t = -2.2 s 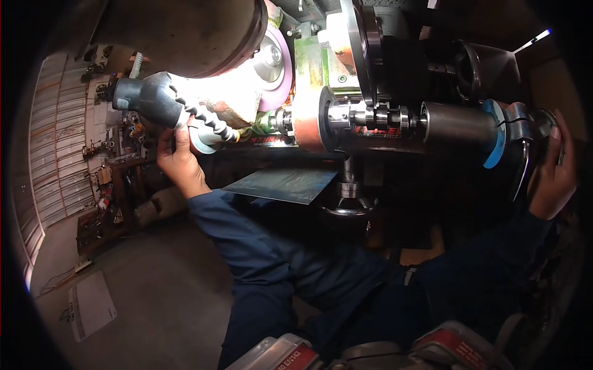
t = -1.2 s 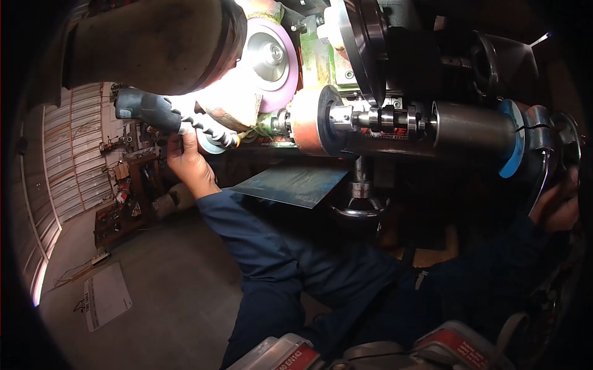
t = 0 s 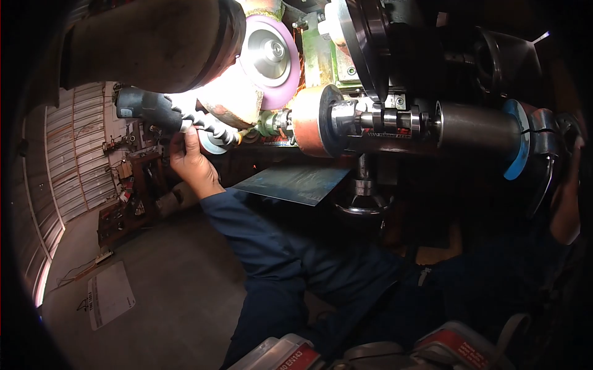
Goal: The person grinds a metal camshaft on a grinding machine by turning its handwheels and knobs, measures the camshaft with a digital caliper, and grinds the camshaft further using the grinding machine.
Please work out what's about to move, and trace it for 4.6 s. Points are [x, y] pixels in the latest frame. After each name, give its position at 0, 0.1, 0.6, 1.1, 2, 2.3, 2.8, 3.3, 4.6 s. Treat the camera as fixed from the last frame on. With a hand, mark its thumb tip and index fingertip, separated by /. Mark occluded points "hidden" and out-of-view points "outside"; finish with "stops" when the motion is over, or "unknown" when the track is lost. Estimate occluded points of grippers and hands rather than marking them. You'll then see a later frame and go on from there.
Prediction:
chrome spoked handwheel: [566, 143] [565, 141] [566, 142] [567, 146] [568, 146] [567, 142] [564, 134] [560, 132] [570, 150]
metal camshaft with orange drum: [345, 119] [345, 119] [344, 118] [344, 117] [346, 118] [346, 119] [350, 113] [354, 103] [347, 109]

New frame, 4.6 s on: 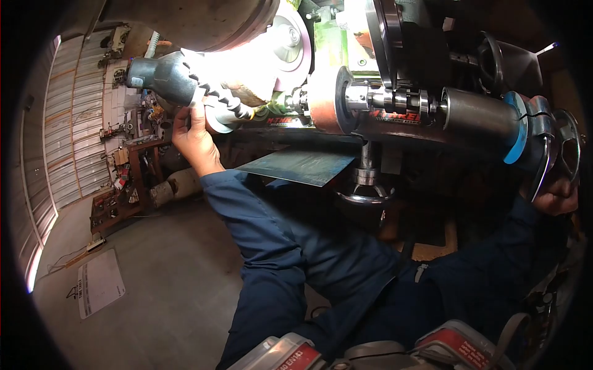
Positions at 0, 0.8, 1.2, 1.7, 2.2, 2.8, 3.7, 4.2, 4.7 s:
chrome spoked handwheel: [565, 146] [566, 144] [560, 133] [557, 130] [556, 125] [563, 135] [567, 134] [566, 136] [569, 148]
metal camshaft with orange drum: [356, 98] [358, 101] [362, 101] [367, 96] [378, 89] [382, 90] [362, 103] [357, 107] [358, 108]

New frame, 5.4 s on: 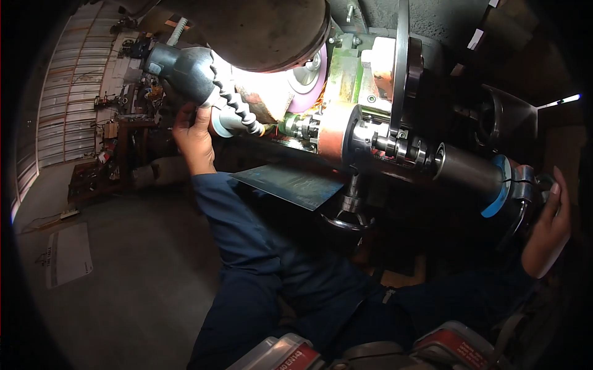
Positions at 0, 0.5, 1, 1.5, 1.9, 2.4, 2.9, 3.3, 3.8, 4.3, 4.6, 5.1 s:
chrome spoked handwheel: [544, 196] [543, 197] [545, 210] [545, 205] [545, 199] [544, 201] [546, 207] [545, 206] [545, 207] [545, 208] [546, 198] [545, 211]
metal camshaft with orange drum: [362, 136] [361, 137] [366, 147] [367, 141] [367, 138] [363, 141] [341, 153] [334, 152] [330, 157] [324, 163] [345, 150] [371, 133]
left hand: [206, 105]/[198, 101] [207, 105]/[199, 99] [206, 104]/[199, 99] [206, 103]/[200, 99] [206, 104]/[200, 99] [207, 103]/[201, 99] [207, 104]/[200, 99] [204, 103]/[200, 100] [203, 104]/[200, 101] [202, 105]/[200, 101] [204, 105]/[200, 101] [191, 109]/[192, 110]
right hand: [557, 185]/[556, 171] [556, 174]/[554, 165] [541, 236]/[559, 223] [554, 213]/[560, 194] [557, 197]/[558, 178] [557, 199]/[559, 182] [545, 230]/[562, 215] [555, 199]/[559, 179] [554, 204]/[561, 186] [553, 208]/[561, 190] [553, 183]/[553, 169] [528, 153]/[532, 178]

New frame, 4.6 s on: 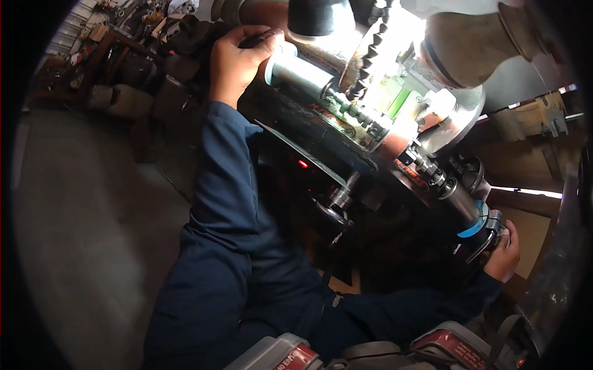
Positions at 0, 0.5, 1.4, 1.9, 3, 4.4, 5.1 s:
chrome spoked handwheel: [498, 240] [494, 250] [494, 247] [495, 248] [493, 266] stops
metal camshaft with orange drum: [404, 151] [411, 148] [389, 155] [404, 150] [404, 168] stops
green digital caliper: hidden hidden hidden hidden hidden [470, 368] [527, 302]
left hand: [277, 38]/[269, 32] [270, 33]/[261, 34] [270, 36]/[263, 38] [273, 35]/[264, 36] [253, 31]/[260, 31] [261, 55]/[254, 44] [260, 54]/[251, 47]
right hand: [508, 230]/[509, 222] [493, 208]/[490, 225] [487, 261]/[505, 254] [469, 254]/[486, 248] [426, 353]/[433, 352] outside [506, 304]/[512, 305]

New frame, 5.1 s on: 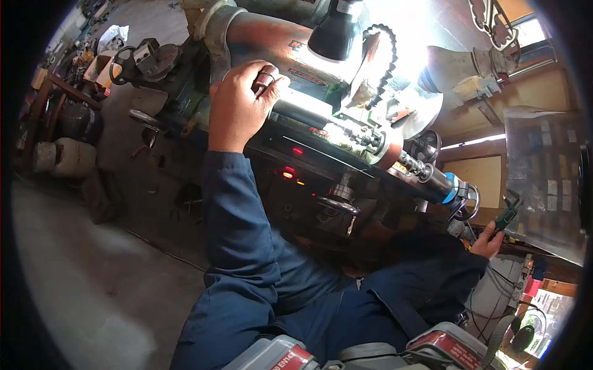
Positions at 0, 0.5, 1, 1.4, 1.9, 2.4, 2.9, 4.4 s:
green digital caliper: [507, 216] [491, 211] [498, 190] [436, 195] [374, 162] [360, 156] stops
left hand: [287, 81]/[271, 73] [282, 80]/[267, 70] [287, 78]/[277, 69] [283, 79]/[269, 68] [275, 84]/[261, 71] [271, 82]/[259, 70] stops
right hand: [491, 222]/[496, 223] [479, 210]/[468, 216] [481, 206]/[480, 208] [434, 223]/[432, 199] [378, 190]/[352, 179] [366, 184]/[338, 183] [358, 184]/[331, 178] [365, 182]/[330, 197]

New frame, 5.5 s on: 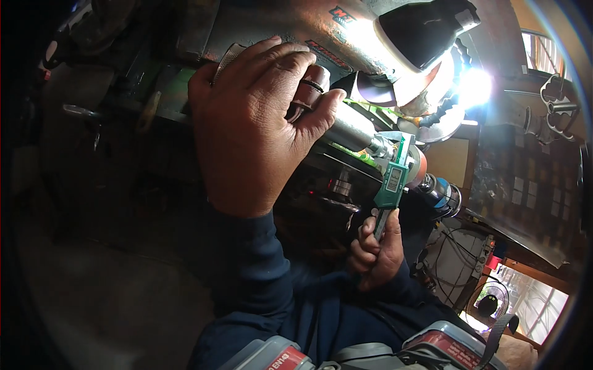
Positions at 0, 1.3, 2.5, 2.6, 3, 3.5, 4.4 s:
green digital caliper: [394, 180] [458, 237] [388, 286] [395, 286] hidden hidden hidden
left hand: [324, 90]/[309, 60] [349, 79]/[331, 49] [267, 20]/[255, 16] [269, 20]/[256, 15] [304, 36]/[303, 27] [331, 49]/[323, 22] [329, 41]/[313, 50]
right hand: [400, 211]/[368, 228] [455, 255]/[450, 248] [388, 288]/[383, 295] [394, 288]/[390, 295] [390, 285]/[392, 291] [408, 259]/[411, 263] [363, 212]/[332, 186]

